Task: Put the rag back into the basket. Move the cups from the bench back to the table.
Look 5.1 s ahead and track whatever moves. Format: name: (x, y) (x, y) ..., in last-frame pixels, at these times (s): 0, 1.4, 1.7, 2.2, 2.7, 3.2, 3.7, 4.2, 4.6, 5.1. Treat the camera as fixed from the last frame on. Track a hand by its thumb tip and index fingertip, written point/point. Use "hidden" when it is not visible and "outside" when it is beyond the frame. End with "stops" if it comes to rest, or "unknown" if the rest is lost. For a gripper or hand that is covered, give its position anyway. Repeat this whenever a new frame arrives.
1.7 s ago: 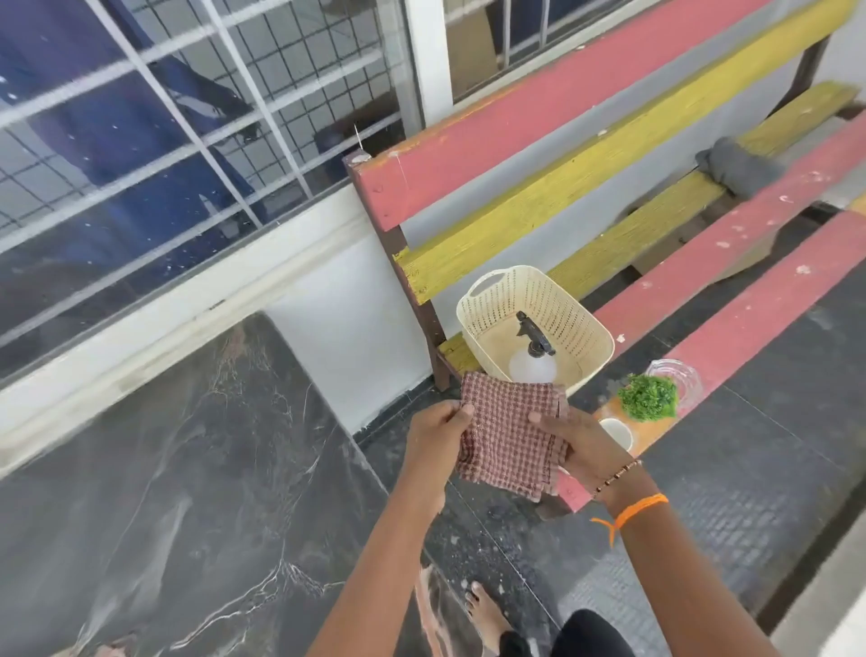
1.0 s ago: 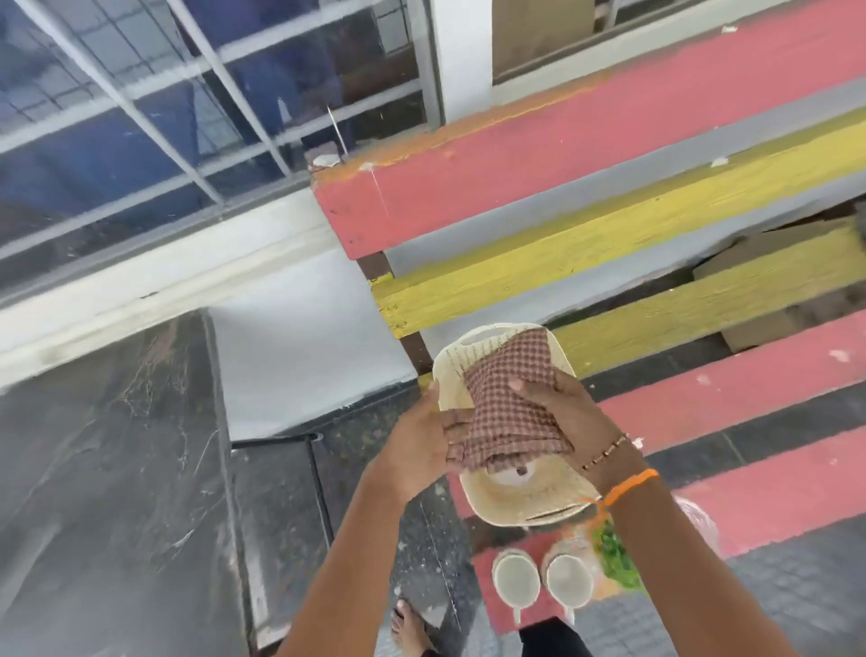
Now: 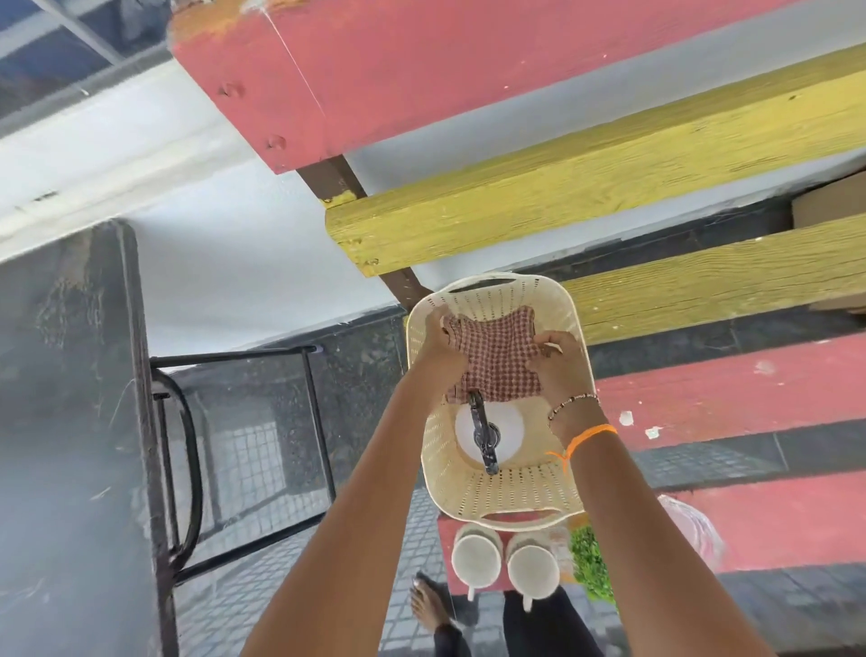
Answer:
white ceramic cup: (476, 558) (476, 558) (476, 558) (434, 604) outside outside outside outside outside outside
white ceramic cup: (533, 569) (533, 569) (533, 569) (498, 605) outside outside outside outside outside outside
left hand: (460, 371)/(447, 309) (453, 630)/(446, 591) (472, 612)/(474, 588) (429, 621)/(439, 641) outside outside outside outside outside outside
right hand: (534, 367)/(529, 339) (537, 616)/(532, 593) (526, 603)/(521, 621) (498, 624)/(484, 654) outside outside outside outside outside outside

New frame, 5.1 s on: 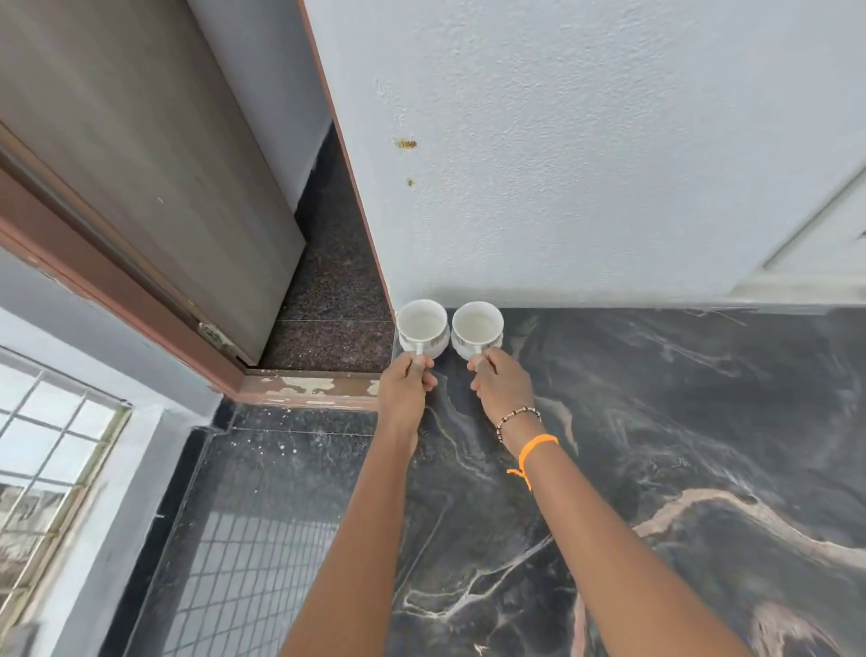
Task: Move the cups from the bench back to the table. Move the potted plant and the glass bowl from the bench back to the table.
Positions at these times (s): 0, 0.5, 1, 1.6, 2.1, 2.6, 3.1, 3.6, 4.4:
left hand: (416, 358)/(436, 366) (448, 404)/(447, 397) outside unknown
right hand: (483, 359)/(470, 369) (512, 381)/(499, 381) outside unknown

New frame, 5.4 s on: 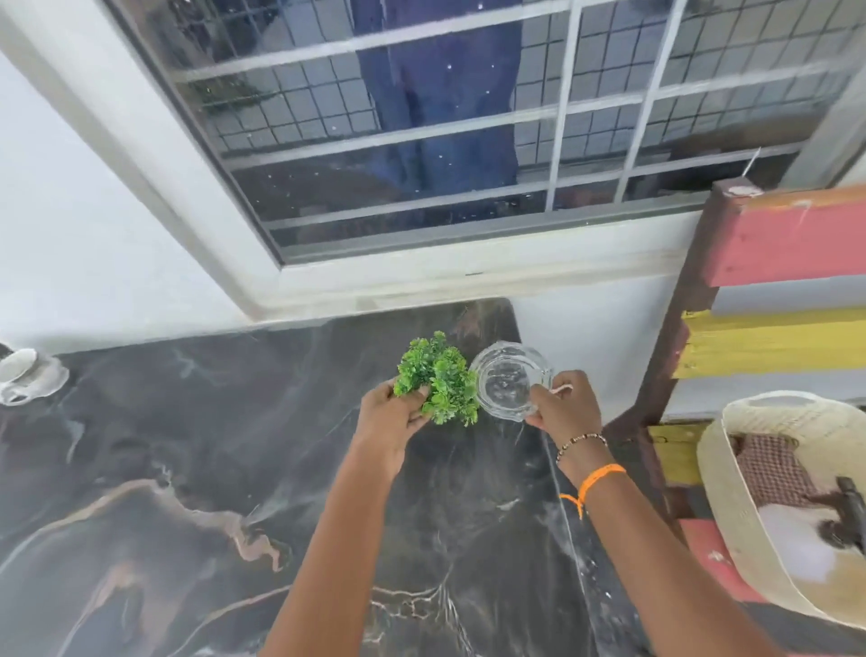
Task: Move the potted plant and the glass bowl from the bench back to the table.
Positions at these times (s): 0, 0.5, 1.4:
small green potted plant: (438, 379) (424, 318) (428, 296)
clear glass bowl: (510, 381) (486, 327) (484, 317)
left hand: (429, 394)/(420, 384) (417, 333)/(403, 328) (421, 312)/(400, 315)
right hand: (531, 388)/(547, 386) (501, 336)/(512, 330) (505, 331)/(513, 321)

